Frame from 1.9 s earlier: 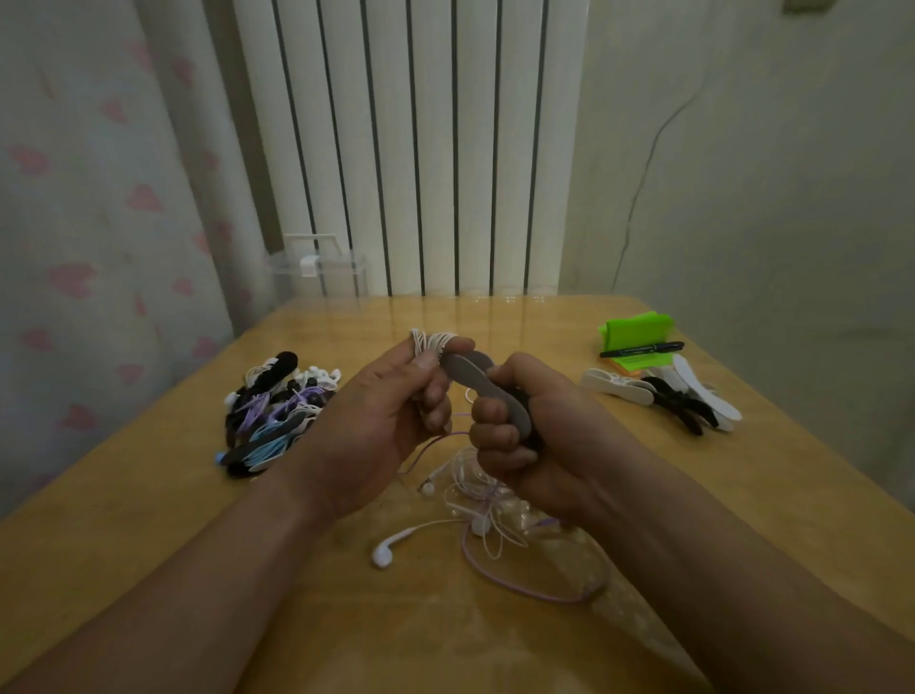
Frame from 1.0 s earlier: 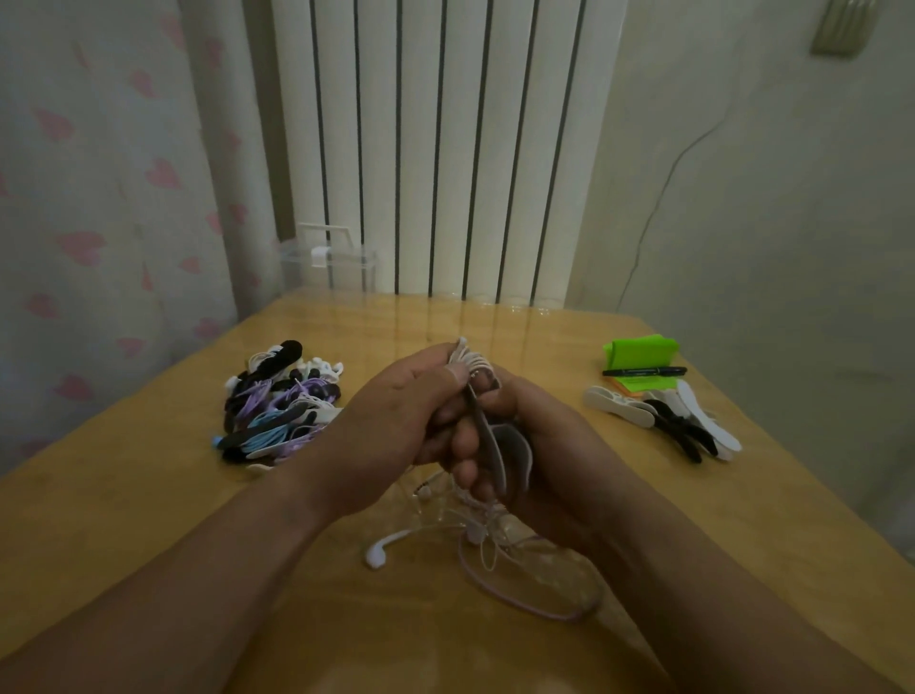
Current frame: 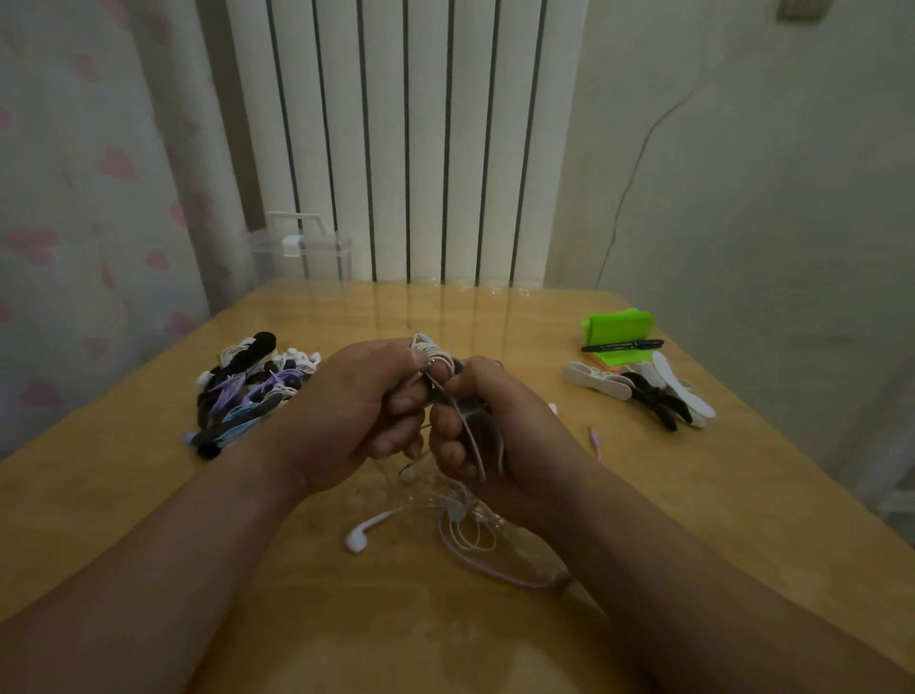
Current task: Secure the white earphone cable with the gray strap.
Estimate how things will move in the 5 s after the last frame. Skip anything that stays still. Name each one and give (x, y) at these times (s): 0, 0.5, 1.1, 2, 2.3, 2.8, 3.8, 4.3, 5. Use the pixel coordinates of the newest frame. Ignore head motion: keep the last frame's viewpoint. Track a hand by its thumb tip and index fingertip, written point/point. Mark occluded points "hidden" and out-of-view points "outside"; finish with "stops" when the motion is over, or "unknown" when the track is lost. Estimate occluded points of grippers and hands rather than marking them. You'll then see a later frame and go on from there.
coiled white earphones: (433, 356) (443, 372) (486, 382) (480, 387) (492, 396) (473, 408) (438, 431) (444, 418) (421, 359)
gray strap: (472, 426) (465, 435) (478, 436) (510, 420) (514, 423) (444, 374) (425, 397) (449, 395) (457, 356)
left hand: (422, 350)/(427, 393) (423, 315)/(438, 397) (486, 339)/(472, 354) (514, 370)/(504, 384) (520, 391)/(511, 395) (430, 366)/(447, 367) (422, 358)/(433, 385) (429, 382)/(443, 374) (428, 346)/(441, 342)
right hand: (445, 386)/(424, 393) (463, 336)/(425, 403) (475, 360)/(443, 374) (521, 306)/(501, 360) (520, 321)/(507, 363) (423, 392)/(426, 357) (426, 385)/(432, 398) (453, 384)/(454, 393) (432, 361)/(441, 368)

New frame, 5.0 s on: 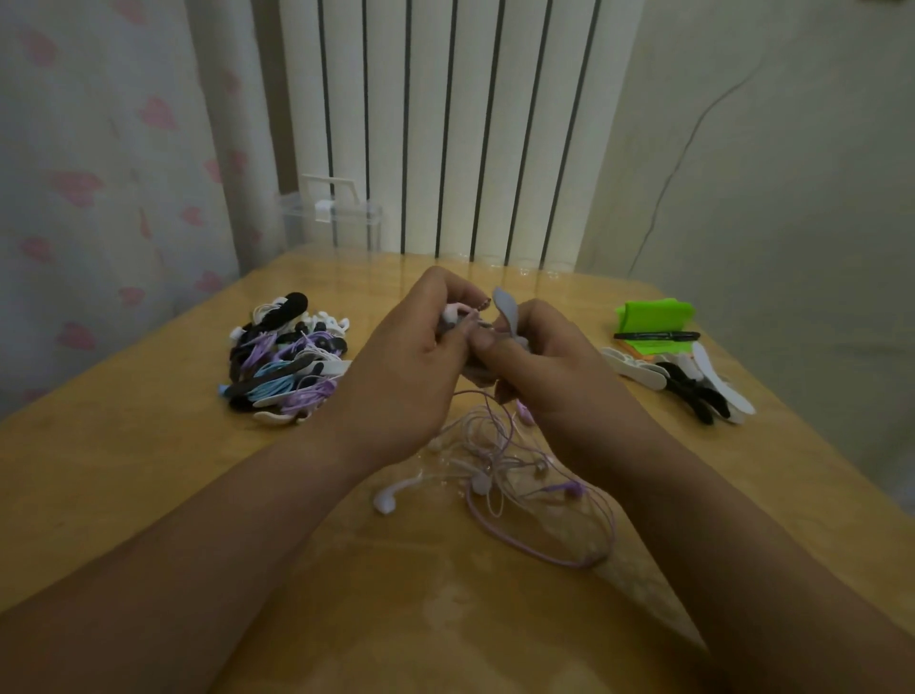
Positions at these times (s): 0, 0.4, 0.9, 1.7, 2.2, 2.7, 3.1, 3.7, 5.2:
coiled white earphones: (463, 326) (483, 356) (479, 381) (493, 366) (478, 359) (496, 346) (522, 346) (510, 356) (438, 348)
gray strap: (500, 326) (506, 341) (493, 355) (496, 342) (495, 344) (517, 343) (541, 350) (518, 348) (446, 364)
left hand: (471, 313)/(486, 310) (479, 331)/(494, 326) (465, 338)/(478, 344) (466, 336)/(487, 339) (462, 321)/(486, 338) (474, 326)/(492, 321) (511, 394)/(506, 333) (485, 337)/(472, 348) (463, 319)/(479, 362)
right hand: (475, 329)/(481, 338) (482, 346)/(474, 354) (476, 343)/(460, 375) (469, 344)/(471, 344) (481, 328)/(473, 307) (506, 324)/(487, 322) (525, 328)/(497, 334) (498, 330)/(491, 332) (468, 354)/(458, 348)

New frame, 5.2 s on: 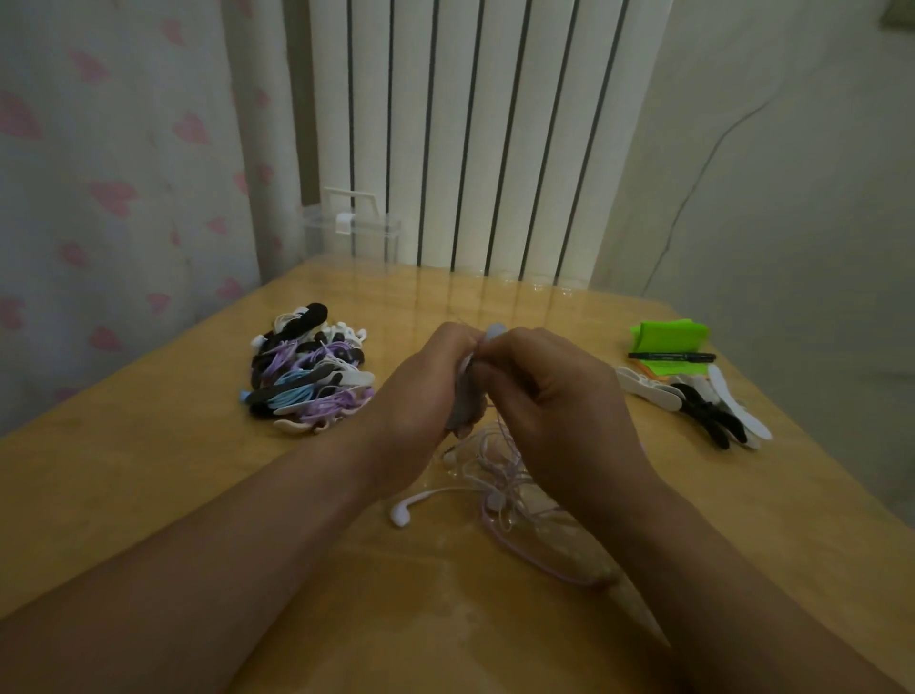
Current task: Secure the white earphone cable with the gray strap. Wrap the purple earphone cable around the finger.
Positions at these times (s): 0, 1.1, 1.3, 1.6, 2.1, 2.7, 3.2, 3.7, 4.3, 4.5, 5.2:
coiled white earphones: (465, 368) (471, 372) (472, 373) (478, 380) (471, 345) (346, 280) (344, 343) stops
gray strap: (472, 384) (475, 377) (481, 383) (489, 383) (486, 368) (358, 289) (340, 342) stops
purple earphones: (532, 518) (532, 518) (532, 518) (532, 518) (532, 518) (532, 518) (532, 518) (552, 409) (600, 375) (574, 361) (545, 190)
left hand: (484, 336)/(496, 378) (476, 339)/(496, 370) (485, 326)/(518, 374) (479, 340)/(523, 354) (475, 331)/(480, 288) (353, 270)/(354, 275) (498, 414)/(485, 398) (470, 290)/(489, 301) (611, 362)/(601, 332) (595, 298)/(597, 332) (344, 32)/(342, 35)
right hand: (486, 371)/(477, 365) (474, 388)/(481, 389) (489, 361)/(492, 372) (500, 365)/(486, 363) (498, 356)/(495, 357) (590, 323)/(572, 336) (593, 360)/(578, 371) (534, 381)/(532, 402) (578, 313)/(555, 330) (556, 329)/(543, 311) (615, 321)/(583, 331)

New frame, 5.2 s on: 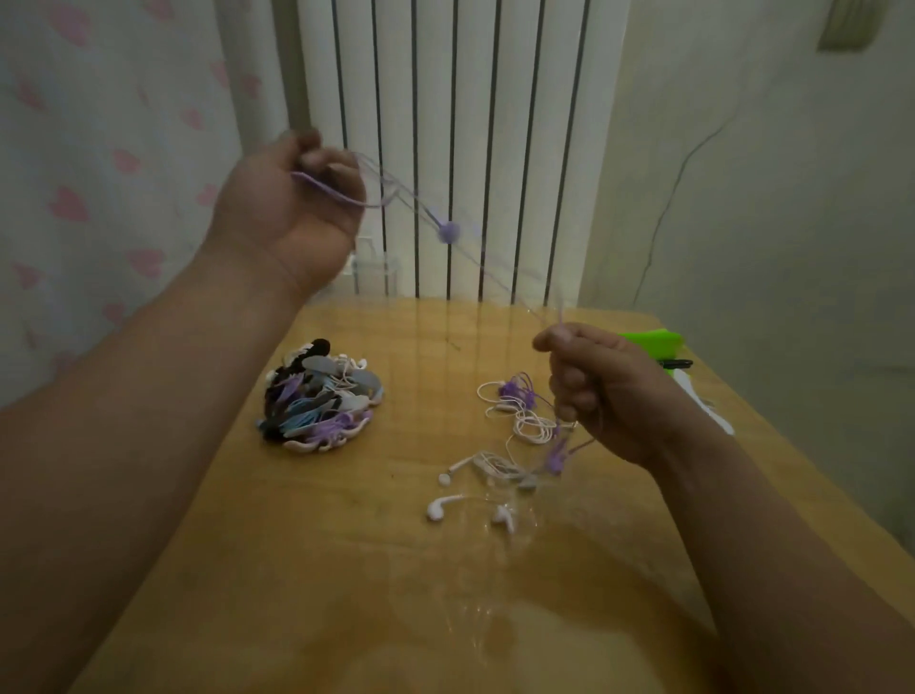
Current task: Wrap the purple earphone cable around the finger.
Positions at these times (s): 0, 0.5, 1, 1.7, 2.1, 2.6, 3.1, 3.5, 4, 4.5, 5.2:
purple earphones: (457, 250) (406, 269) (396, 248) (359, 301) (370, 311) (392, 409) (401, 349) (268, 330) (349, 456) (395, 454) (437, 436)
left hand: (320, 134)/(316, 142) (236, 142)/(254, 144) (303, 159)/(311, 168) (335, 235)/(389, 280) (367, 301)/(395, 342) (319, 327)/(290, 344) (336, 174)/(338, 204) (380, 167)/(416, 206) (383, 279)/(429, 252) (343, 331)/(334, 343) (401, 360)/(414, 378)
right hand: (554, 339)/(532, 348) (556, 334)/(535, 350) (573, 267)/(550, 267) (510, 415)/(518, 414) (453, 333)/(432, 357) (556, 409)/(553, 427) (504, 478)/(514, 479) (384, 398)/(390, 351) (427, 362)/(419, 376) (447, 368)/(444, 385) (482, 349)/(479, 363)

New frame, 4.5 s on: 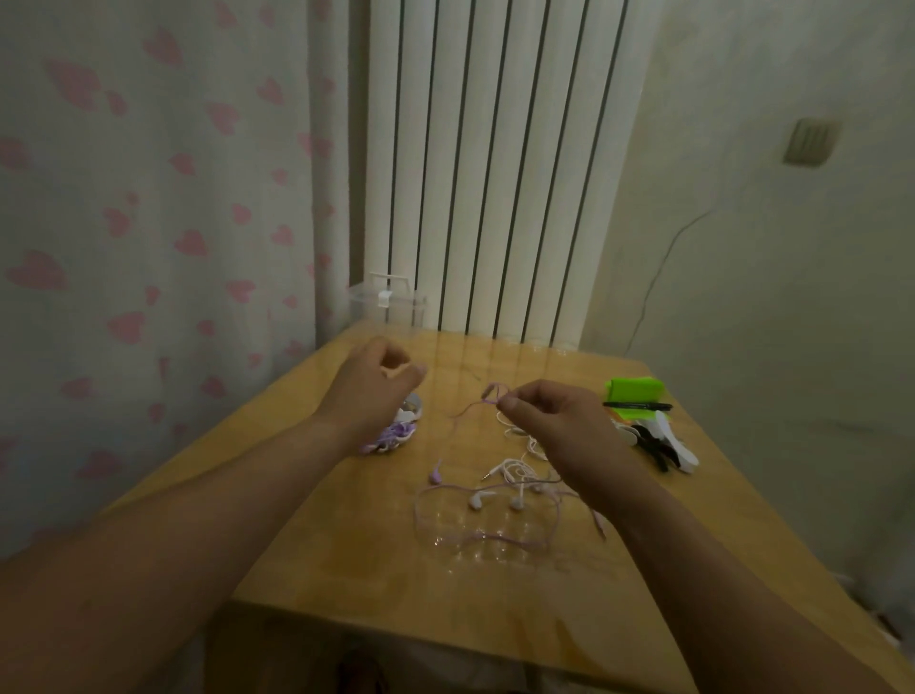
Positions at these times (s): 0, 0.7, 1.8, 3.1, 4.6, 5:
purple earphones: (486, 444) (507, 436) (505, 420) (507, 396) (519, 424) (512, 421)
left hand: (423, 363)/(413, 371) (467, 388)/(473, 401) (481, 401)/(470, 406) (439, 355)/(433, 382) (509, 421)/(504, 433) (512, 416)/(532, 422)
right hand: (501, 396)/(498, 407) (524, 385)/(521, 394) (539, 402)/(538, 411) (568, 413)/(564, 430) (523, 409)/(524, 426) (528, 393)/(523, 405)

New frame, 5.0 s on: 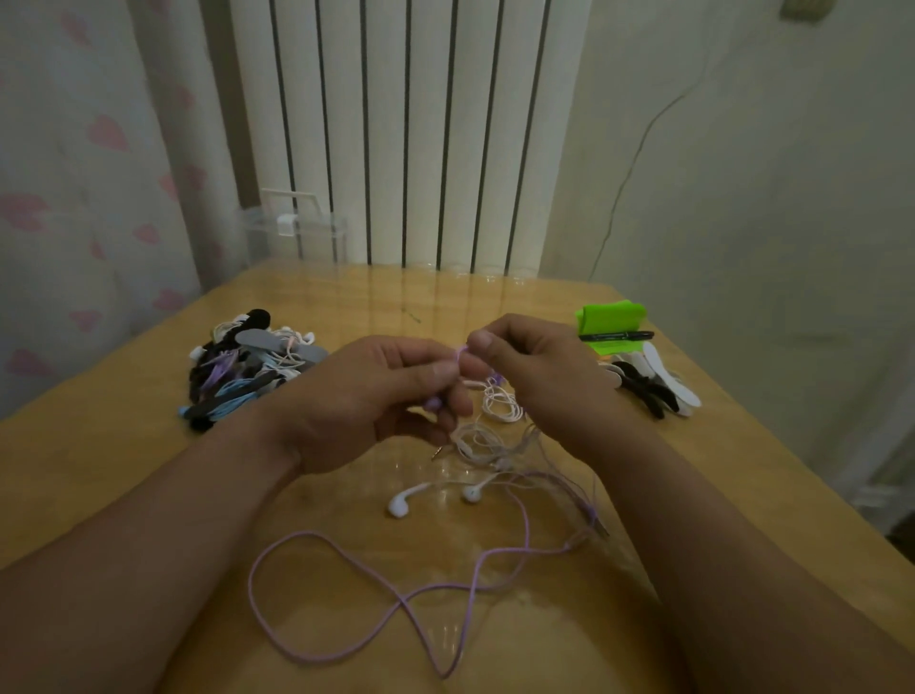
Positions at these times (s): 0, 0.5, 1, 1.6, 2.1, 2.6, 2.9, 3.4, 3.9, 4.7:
purple earphones: (455, 379) (426, 331) (453, 363) (432, 354) (460, 345) (444, 352) (471, 372) (422, 322) (450, 360) (437, 350)
left hand: (452, 372)/(484, 378) (417, 331)/(436, 290) (448, 382)/(492, 359) (412, 359)/(446, 349) (448, 361)/(495, 340) (438, 364)/(462, 380) (459, 392)/(489, 395) (416, 330)/(445, 308) (435, 355)/(432, 401) (430, 377)/(461, 357)
right hand: (476, 334)/(470, 353) (444, 372)/(430, 381) (478, 332)/(462, 336) (450, 366)/(439, 375) (486, 336)/(468, 335) (457, 365)/(449, 380) (500, 340)/(482, 334) (449, 374)/(426, 386) (483, 353)/(472, 347) (467, 358)/(455, 358)

